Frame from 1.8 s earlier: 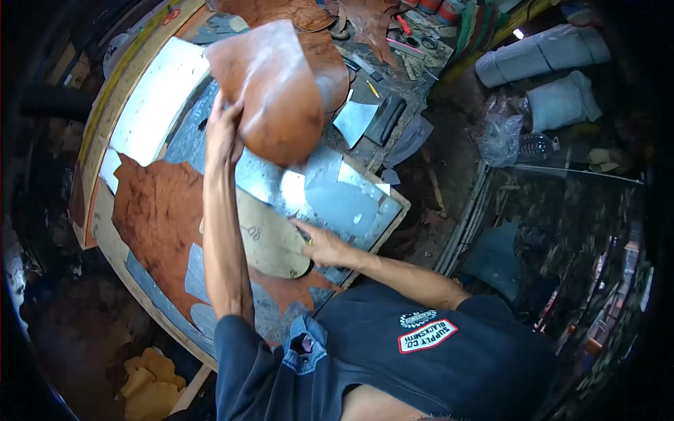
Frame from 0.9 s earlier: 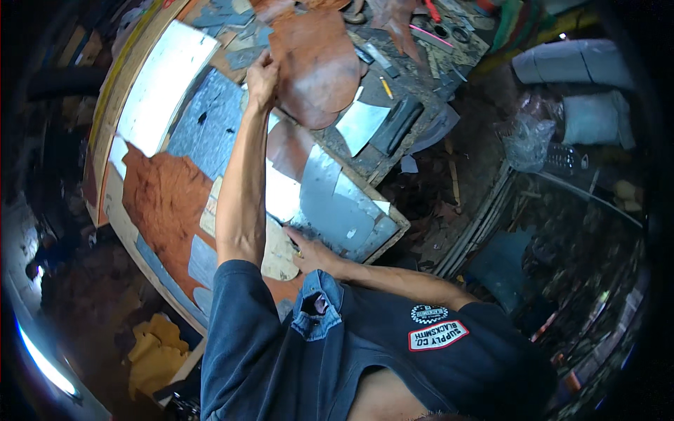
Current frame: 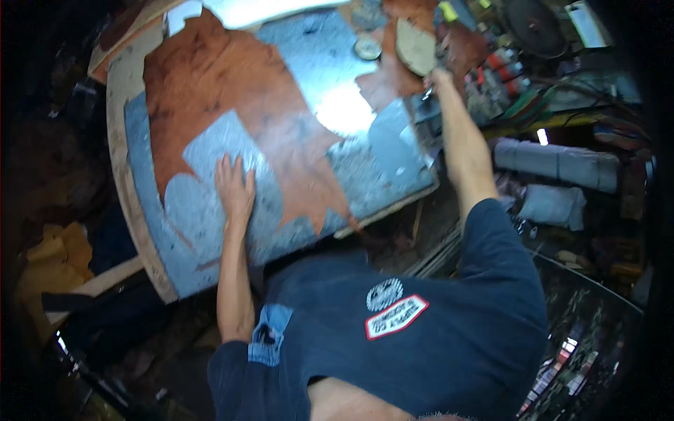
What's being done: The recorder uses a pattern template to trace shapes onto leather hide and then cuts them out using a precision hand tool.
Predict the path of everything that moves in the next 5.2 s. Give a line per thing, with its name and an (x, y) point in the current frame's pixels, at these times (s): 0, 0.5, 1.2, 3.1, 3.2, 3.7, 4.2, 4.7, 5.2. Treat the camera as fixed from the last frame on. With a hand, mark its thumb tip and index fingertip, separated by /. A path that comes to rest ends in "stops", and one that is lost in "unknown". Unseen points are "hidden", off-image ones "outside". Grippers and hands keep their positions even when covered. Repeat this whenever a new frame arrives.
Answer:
large cream and grey arched template: (416, 46) (394, 50) stops
small rounded grey template: (394, 142) (394, 142) (375, 146) (291, 183) (291, 181) stops
slim metal cutting knife: (429, 93) hidden hidden (331, 196) (330, 198) (331, 196) (331, 196) (329, 200) (374, 233)
left hand: (250, 170)/(238, 157) (279, 145)/(263, 124) unknown
right hand: (425, 68)/(423, 71) (376, 161)/(401, 143) (384, 178)/(402, 154) (327, 196)/(320, 180) (328, 198)/(320, 182) (330, 196)/(321, 182) (329, 197)/(321, 181) (329, 203)/(318, 182) (356, 222)/(349, 220)

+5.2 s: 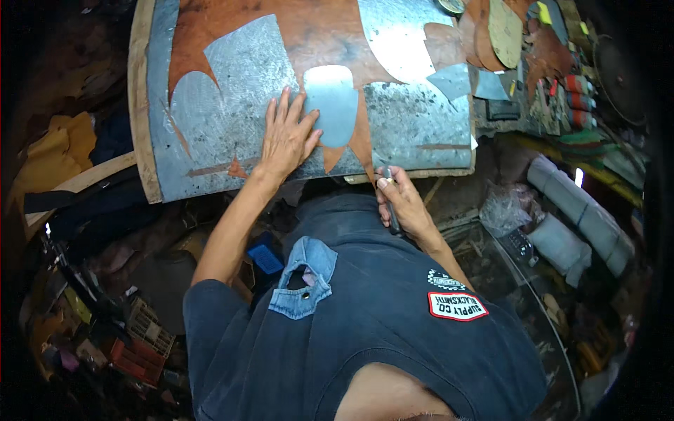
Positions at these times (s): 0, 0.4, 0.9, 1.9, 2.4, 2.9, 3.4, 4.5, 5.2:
small rounded grey template: (332, 105) (343, 105) (332, 86) (335, 121) (338, 121) (341, 94) (339, 95) (332, 90) (332, 92)
slim metal cutting knife: (390, 200) (322, 136) (319, 108) (344, 151) (353, 150) (356, 144) (355, 146) (361, 122) (362, 75)
left hand: (316, 131)/(316, 113) (363, 98)/(338, 93) (382, 95)/(361, 80) (368, 124)/(357, 101) (361, 123)/(344, 103) (329, 123)/(335, 94) (324, 125)/(333, 93) (324, 127)/(332, 95) (328, 133)/(341, 94)
right hand: (378, 179)/(372, 173) (325, 146)/(324, 129) (318, 115)/(316, 98) (339, 152)/(340, 144) (349, 154)/(346, 142) (360, 150)/(349, 140) (366, 145)/(351, 138) (374, 111)/(356, 116) (370, 65)/(356, 76)

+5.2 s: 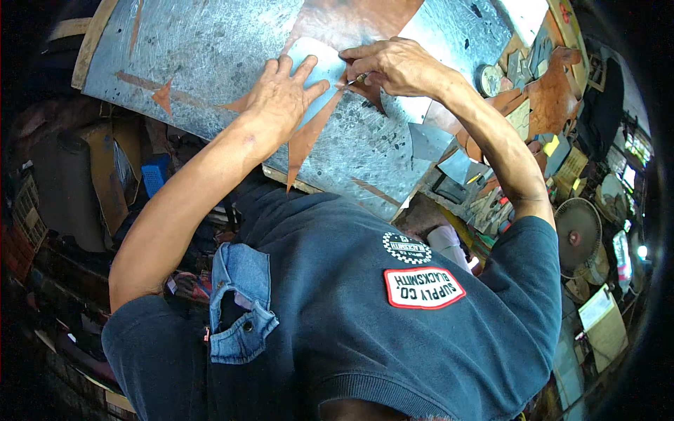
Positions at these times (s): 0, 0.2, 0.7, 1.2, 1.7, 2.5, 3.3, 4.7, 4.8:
small rounded grey template: (316, 74) (315, 71) (306, 87) (310, 91) (313, 76) (311, 73) (315, 71) (312, 76) (313, 77)
slim metal cutting knife: (358, 79) (358, 76) (295, 62) (300, 65) (303, 46) (321, 31) (332, 38) (347, 80) (347, 84)
left hand: (281, 110)/(323, 82) (282, 110)/(319, 81) (291, 111)/(303, 81) (298, 109)/(301, 87) (290, 111)/(304, 82) (284, 113)/(306, 81) (288, 111)/(311, 80) (280, 102)/(313, 75) (282, 100)/(315, 74)
right hand: (373, 76)/(351, 75) (375, 74)/(352, 70) (312, 70)/(304, 57) (317, 71)/(306, 59) (321, 40)/(298, 40) (329, 27)/(309, 22) (340, 40)/(322, 31) (348, 87)/(350, 76) (347, 88)/(350, 78)

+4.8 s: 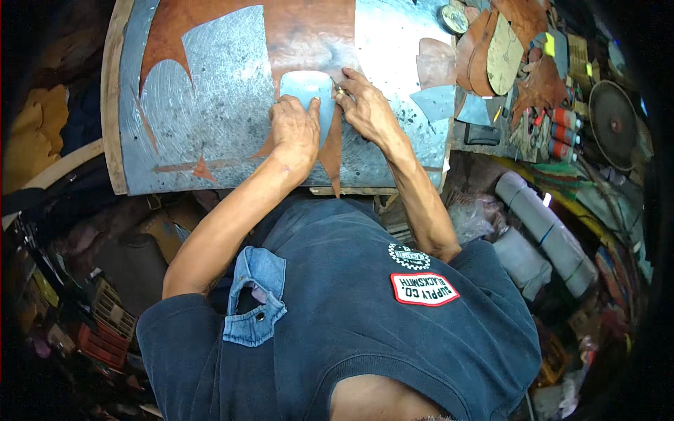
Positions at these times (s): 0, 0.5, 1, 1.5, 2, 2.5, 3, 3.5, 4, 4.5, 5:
small rounded grey template: (310, 100) (311, 96) (309, 95) (309, 110) (304, 114) (299, 109) (340, 105) (428, 68) (420, 70) (430, 66) (430, 66)
slim metal cutting knife: (340, 91) (340, 111) (348, 101) (356, 97) (338, 159) (331, 138) (382, 136) (443, 105) (452, 108) (450, 163) (400, 142)
small rounded brown leather cutout: hidden hidden hidden hidden hidden (324, 95) (368, 80) (452, 62) (450, 60) (437, 100) (437, 100)
small angular grey template: (434, 102) (434, 102) (434, 102) (434, 102) (434, 102) (434, 102) (434, 102) (434, 102) (434, 102) (426, 169) hidden
left hand: (298, 130)/(312, 96) (306, 136)/(315, 96) (305, 135)/(314, 95) (305, 140)/(300, 99) (291, 171)/(267, 146) (297, 156)/(287, 126) (288, 151)/(296, 127) (317, 149)/(328, 124) (401, 106)/(409, 82) (407, 118)/(403, 104) (304, 104)/(299, 81)
right hand: (341, 95)/(340, 84) (340, 114)/(343, 100) (359, 107)/(349, 95) (366, 103)/(360, 91) (351, 167)/(344, 151) (333, 144)/(330, 127) (365, 117)/(373, 109) (435, 98)/(448, 101) (437, 100)/(446, 103) (433, 162)/(433, 160) (391, 131)/(400, 118)

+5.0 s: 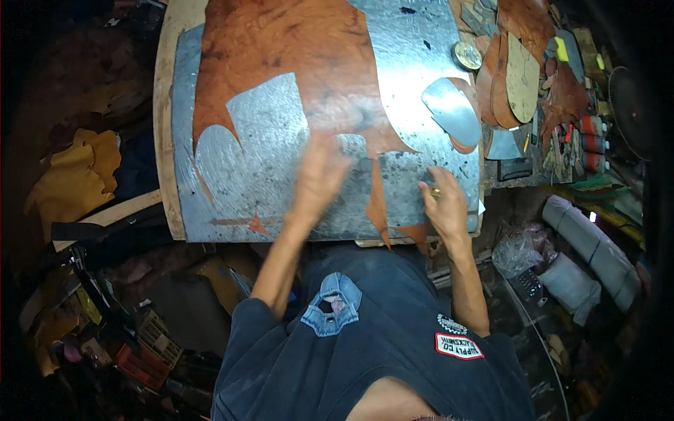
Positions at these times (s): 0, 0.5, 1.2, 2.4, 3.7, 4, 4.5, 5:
large cream and grey arched template: (521, 78) (521, 78) (521, 78) (521, 78) (521, 78) (518, 82) (530, 80) (457, 130)
large brown leather hide: (290, 55) (267, 55) (302, 116) (278, 135) (336, 114) (299, 131) stops
slim metal cutting knife: (435, 192) (414, 134) (459, 219) hidden (503, 174) (516, 143) (540, 130) (608, 133)
left hand: (344, 166)/(338, 145) (209, 106)/(198, 103) (240, 188)/(245, 192) (303, 208)/(296, 173) (221, 118)/(208, 108) (256, 106)/(239, 94) (427, 243)/(431, 212) (399, 81)/(423, 20)
right hand: (425, 182)/(432, 167) (402, 138)/(415, 131) (442, 217)/(448, 213) (453, 202)/(459, 211) (495, 172)/(496, 174) (523, 121)/(516, 122) (536, 111)/(539, 114) (587, 118)/(588, 95)

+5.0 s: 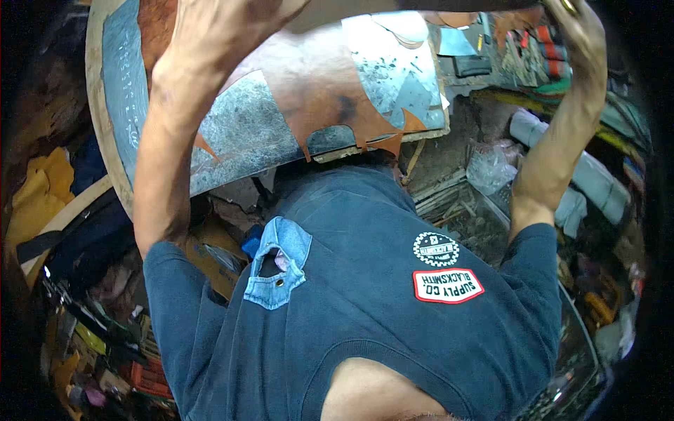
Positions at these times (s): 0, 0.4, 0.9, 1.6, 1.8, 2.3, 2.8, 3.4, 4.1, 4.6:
large cream and grey arched template: (400, 5) (297, 34) (312, 62) (316, 71) (316, 67) (318, 63) (382, 166) (312, 51) stops
slim metal cutting knife: (567, 6) (411, 72) (391, 120) (396, 131) (390, 131) (388, 130) (388, 105) (388, 70) (360, 130) (361, 121)
left hand: outside (253, 22)/(250, 13) (269, 110)/(246, 88) (315, 163)/(285, 136) (314, 163)/(278, 137) (302, 128)/(305, 125) (288, 154)/(301, 147) (239, 17)/outside unknown
right hand: outside (386, 64)/(387, 42) (381, 116)/(387, 97) (383, 130)/(377, 109) (379, 130)/(375, 109) (381, 130)/(378, 111) (431, 150)/(404, 145) (372, 68)/(372, 53) (344, 132)/(364, 97) (337, 129)/(360, 92)

